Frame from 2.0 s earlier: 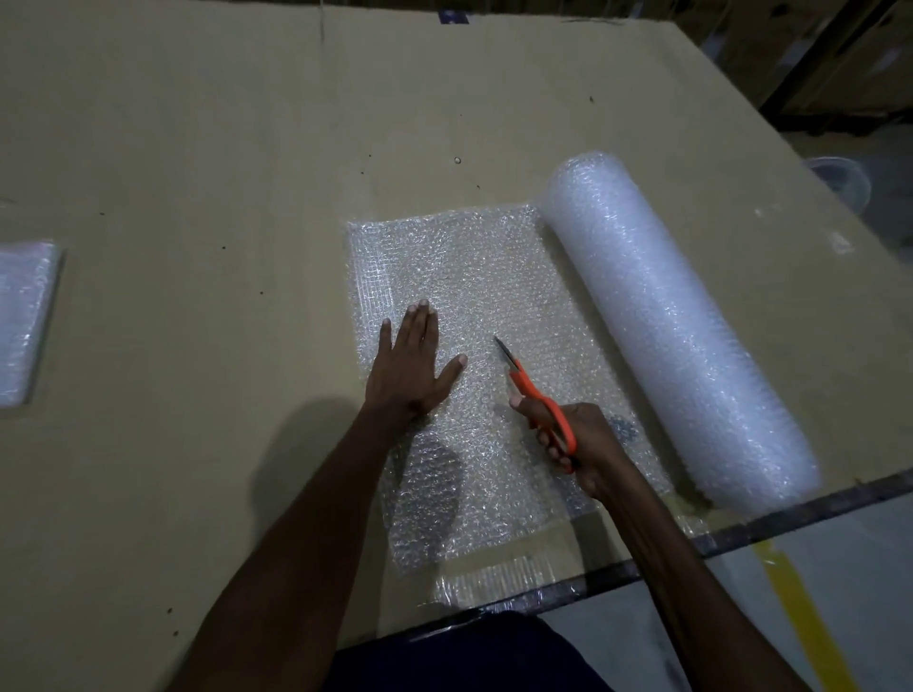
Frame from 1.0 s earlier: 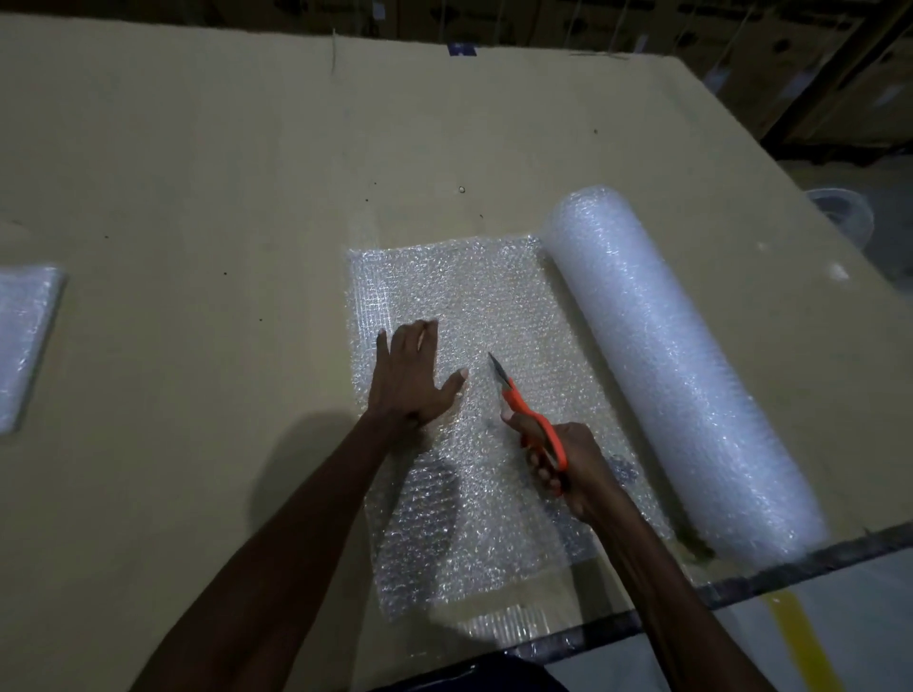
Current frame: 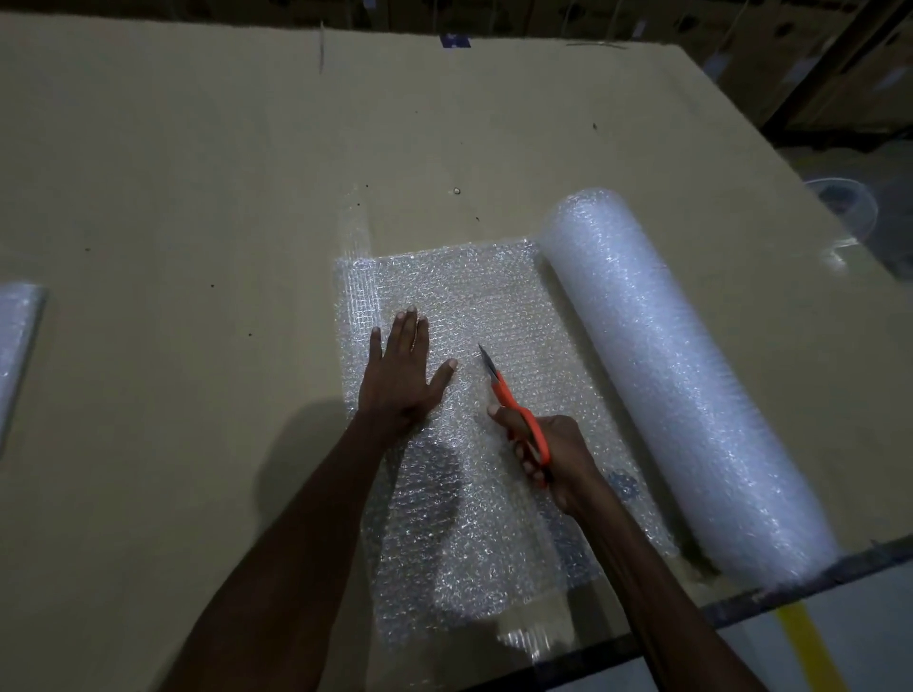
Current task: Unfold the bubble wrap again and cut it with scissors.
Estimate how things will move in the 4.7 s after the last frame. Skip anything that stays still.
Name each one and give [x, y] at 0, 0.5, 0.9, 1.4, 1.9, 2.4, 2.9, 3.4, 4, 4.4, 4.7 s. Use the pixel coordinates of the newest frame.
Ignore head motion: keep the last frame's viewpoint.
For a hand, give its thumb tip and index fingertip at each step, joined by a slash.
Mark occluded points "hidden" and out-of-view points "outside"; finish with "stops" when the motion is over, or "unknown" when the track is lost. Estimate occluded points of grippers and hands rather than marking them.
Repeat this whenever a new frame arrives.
orange-handled scissors: [514, 405] [505, 396] [502, 388] [500, 385] [502, 390] [495, 377] [491, 370] [485, 359] [477, 349] [473, 340] [471, 333]
left hand: [450, 360]/[419, 319] [449, 363]/[416, 321] [449, 364]/[416, 322] [447, 366]/[414, 323] [435, 333]/[402, 297] [429, 333]/[396, 293] [428, 336]/[395, 295] [428, 337]/[396, 299] [425, 342]/[390, 306] stops
right hand: [491, 411]/[505, 440] [484, 404]/[498, 432] [479, 396]/[496, 422] [478, 394]/[495, 421] [480, 394]/[499, 430] [471, 384]/[490, 415] [470, 379]/[485, 407] [461, 360]/[478, 390] [454, 355]/[474, 383] [450, 342]/[468, 371] [449, 334]/[467, 365]

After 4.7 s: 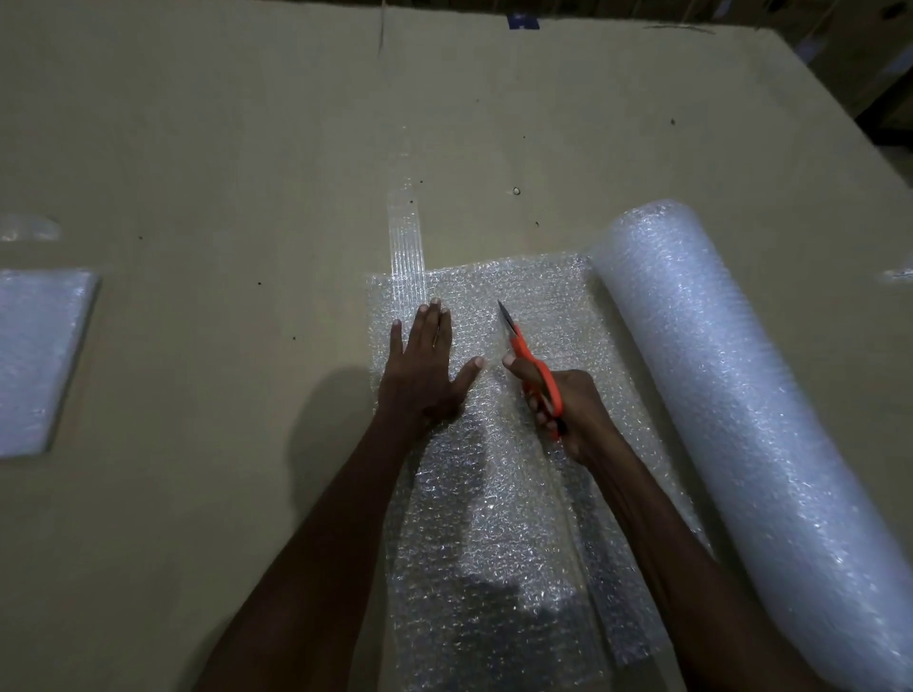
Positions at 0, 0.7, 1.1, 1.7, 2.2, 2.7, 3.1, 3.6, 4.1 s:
orange-handled scissors: [529, 360] [526, 343] [522, 339] [517, 328] [511, 311] [510, 308] [512, 307] [532, 383] [526, 416]
rectangular sheet of bubble wrap: [472, 471] [472, 471] [472, 471] [472, 471] [472, 471] [472, 471] [472, 471] [459, 469] [425, 457]
left hand: [476, 361]/[439, 316] [469, 332]/[439, 289] [469, 333]/[437, 290] [469, 332]/[437, 290] [468, 332]/[436, 289] [468, 332]/[437, 290] [469, 334]/[438, 293] [450, 403]/[430, 357] [426, 495]/[399, 430]
right hand: [505, 359]/[522, 394] [502, 346]/[517, 378] [499, 342]/[513, 374] [495, 332]/[515, 365] [490, 313]/[505, 345] [490, 312]/[503, 342] [489, 311]/[505, 340] [531, 396]/[534, 398] [530, 441]/[542, 443]

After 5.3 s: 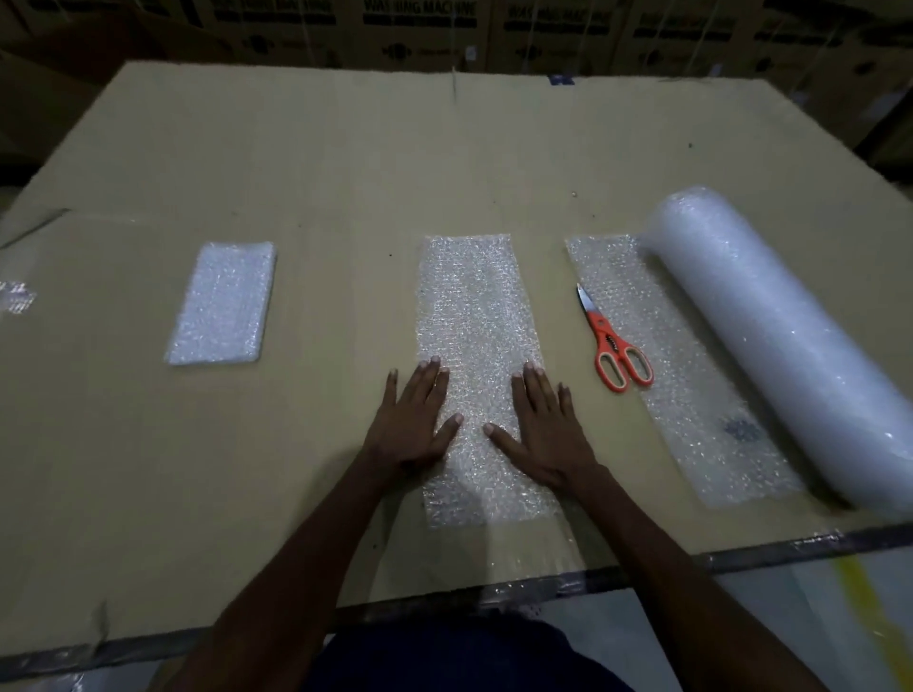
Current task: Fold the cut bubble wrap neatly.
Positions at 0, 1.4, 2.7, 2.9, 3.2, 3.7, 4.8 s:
rectangular sheet of bubble wrap: [479, 367] [482, 356] [462, 311] [463, 299] [457, 307] [457, 307] [459, 287]
left hand: [460, 415]/[443, 367] [443, 381]/[441, 380] [403, 249]/[396, 245] [420, 262]/[411, 249] [446, 314]/[432, 300] [445, 320]/[421, 295] [436, 312]/[434, 311]
right hand: [489, 425]/[517, 373] [541, 381]/[541, 366] [500, 242]/[509, 239] [486, 258]/[492, 250] [465, 305]/[471, 287] [472, 319]/[480, 286] [505, 318]/[502, 297]

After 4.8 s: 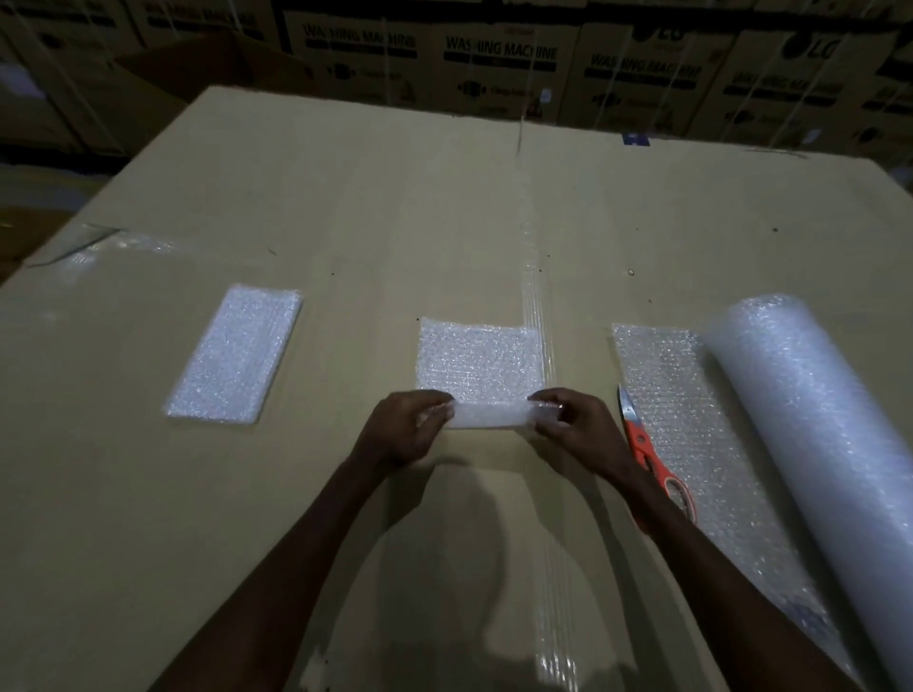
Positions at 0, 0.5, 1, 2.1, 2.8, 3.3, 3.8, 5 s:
rectangular sheet of bubble wrap: [482, 377] [484, 357] [490, 350] [486, 365] [497, 355] [383, 393] [257, 339] [237, 355]
left hand: [450, 408]/[450, 401] [429, 331]/[430, 323] [460, 337]/[454, 323] [466, 370]/[454, 350] [468, 352]/[467, 337] [354, 387]/[348, 396] [222, 333]/[221, 339] [216, 343]/[213, 312]
right hand: [527, 423]/[528, 400] [525, 343]/[535, 339] [515, 325]/[528, 316] [508, 344]/[529, 350] [508, 355]/[516, 335] [421, 386]/[437, 368] [284, 342]/[303, 338] [247, 342]/[278, 318]

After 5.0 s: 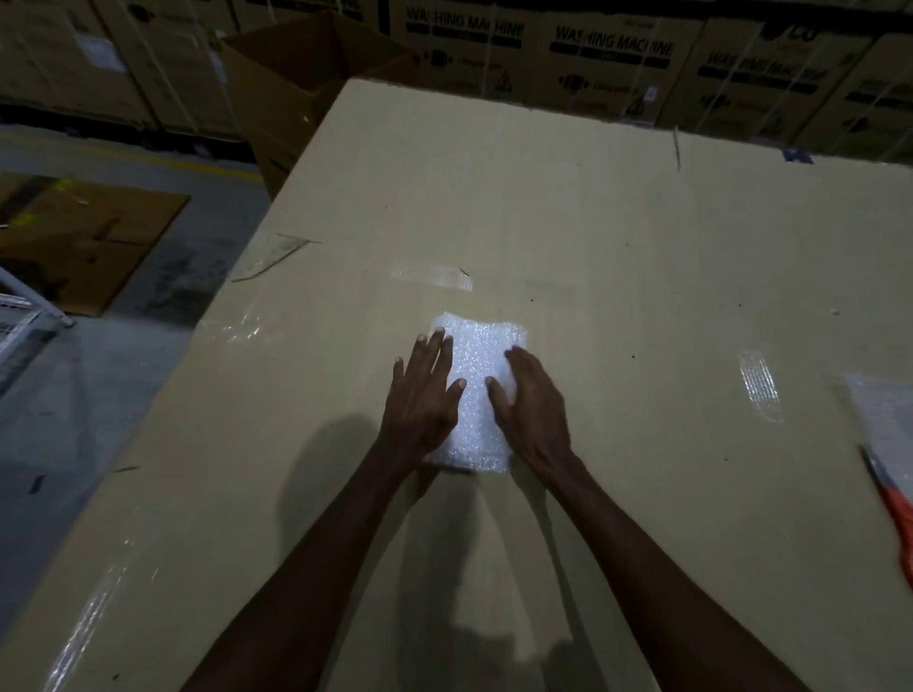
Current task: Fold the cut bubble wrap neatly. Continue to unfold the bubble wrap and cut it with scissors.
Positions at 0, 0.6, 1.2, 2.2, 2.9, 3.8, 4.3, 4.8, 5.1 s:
orange-handled scissors: [899, 511] [899, 511] [899, 511] [899, 511] [899, 511] [899, 511] [774, 480] outside outside
left hand: [459, 380]/[444, 344] [466, 380]/[450, 345] [754, 477]/[717, 435] outside outside outside/[815, 480] [788, 542]/[714, 490] [895, 569]/[824, 499] outside/[909, 580]
right hand: [493, 380]/[512, 354] [498, 388]/[521, 348] [833, 497]/[830, 449] outside outside outside [808, 527]/[835, 522] outside outside

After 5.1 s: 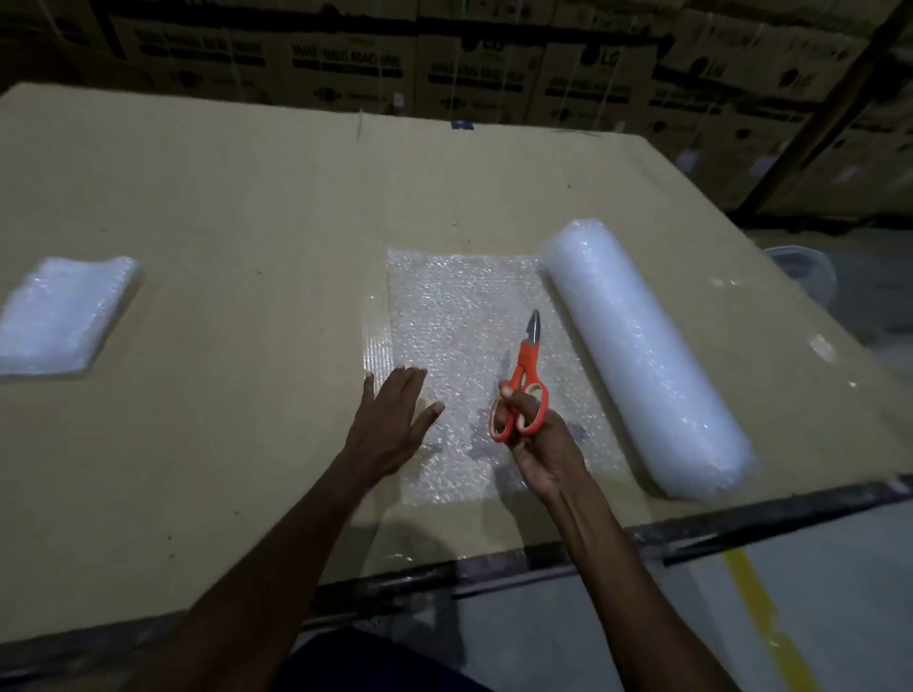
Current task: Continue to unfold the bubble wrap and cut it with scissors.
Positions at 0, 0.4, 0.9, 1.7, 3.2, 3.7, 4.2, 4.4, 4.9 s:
orange-handled scissors: [525, 375] [616, 512] [621, 607] [603, 557] [592, 559] [593, 563] [587, 550] [582, 535] [575, 522]
left hand: [437, 402]/[422, 374] [491, 447]/[465, 405] [487, 441]/[459, 399] stops
right hand: [498, 397]/[498, 389] [589, 482]/[573, 513] [598, 575]/[575, 614] [570, 546]/[574, 581] [561, 556]/[564, 585] [563, 558]/[566, 590] [556, 546]/[561, 574] [551, 529]/[554, 558] [543, 518]/[551, 549]

